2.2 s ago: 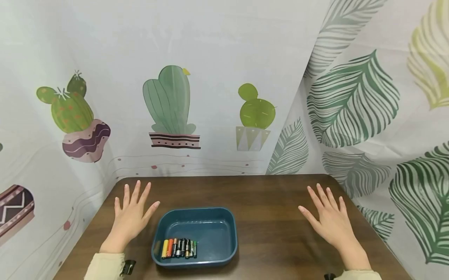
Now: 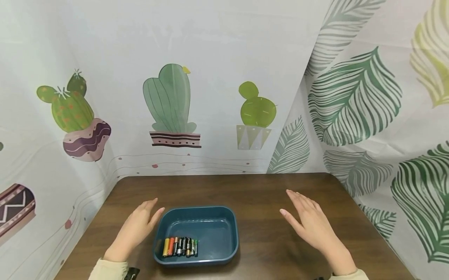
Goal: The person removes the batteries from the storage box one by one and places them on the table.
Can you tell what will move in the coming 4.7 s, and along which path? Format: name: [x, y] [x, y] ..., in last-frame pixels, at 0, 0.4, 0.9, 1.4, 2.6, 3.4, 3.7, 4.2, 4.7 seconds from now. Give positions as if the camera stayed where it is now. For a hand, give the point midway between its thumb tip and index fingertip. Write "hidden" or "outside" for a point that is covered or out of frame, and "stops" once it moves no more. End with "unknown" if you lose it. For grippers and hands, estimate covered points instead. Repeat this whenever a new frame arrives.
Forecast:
left hand: [160, 205] [160, 212] [161, 219] stops
right hand: [286, 202] [282, 206] [278, 210] [278, 212] [273, 219] [256, 211] [249, 207] [237, 201] [220, 200]

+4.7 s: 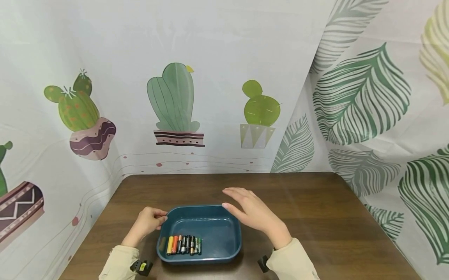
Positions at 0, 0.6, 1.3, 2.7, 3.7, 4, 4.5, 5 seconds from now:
small green battery: [200, 247] [200, 247] [200, 247] [200, 246] [207, 225] [214, 220] [226, 217] [245, 214]
right hand: [224, 199] [207, 213] [197, 230] [198, 249] [205, 227] [212, 223] [225, 219] [244, 216]

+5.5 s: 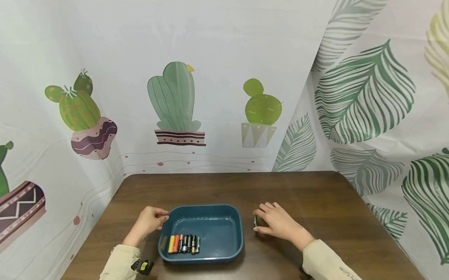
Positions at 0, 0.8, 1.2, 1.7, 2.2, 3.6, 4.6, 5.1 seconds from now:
right hand: [255, 223] [255, 230] [255, 230] [254, 230] [252, 220] [209, 207] [191, 231] [197, 242]

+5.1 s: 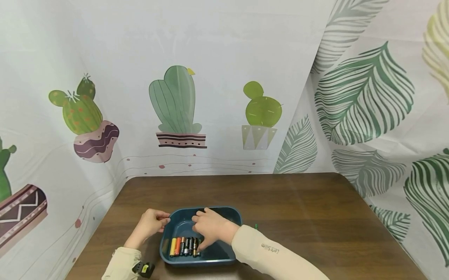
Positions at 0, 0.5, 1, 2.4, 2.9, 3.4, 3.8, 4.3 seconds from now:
small green battery: [199, 247] [200, 245] [200, 246] [203, 216] [216, 213] [238, 211] [253, 213] [264, 223]
right hand: [198, 245] [199, 246] [199, 249] [202, 217] [217, 213] [239, 211] [254, 215] [265, 224]

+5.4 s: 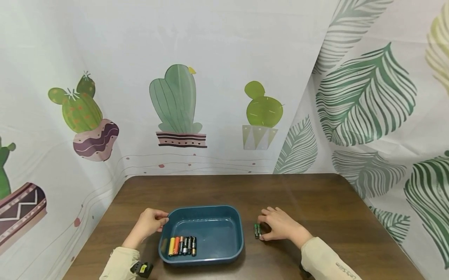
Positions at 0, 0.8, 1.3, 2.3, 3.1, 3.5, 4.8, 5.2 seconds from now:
right hand: [261, 233] [257, 220] [242, 208] [206, 211] [190, 228] [191, 241] [191, 246] [190, 247]

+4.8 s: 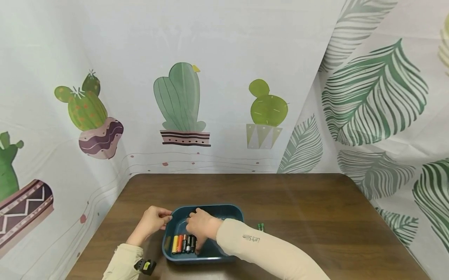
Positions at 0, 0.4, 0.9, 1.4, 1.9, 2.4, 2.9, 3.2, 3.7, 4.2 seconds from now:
black and gold battery: [196, 244] [196, 242] [195, 240] [194, 238] [198, 221] [207, 216] [216, 213] [225, 210] [237, 210] [251, 212]
right hand: [194, 245] [194, 245] [195, 244] [193, 239] [195, 224] [206, 218] [217, 214] [225, 213] [237, 212] [251, 213]

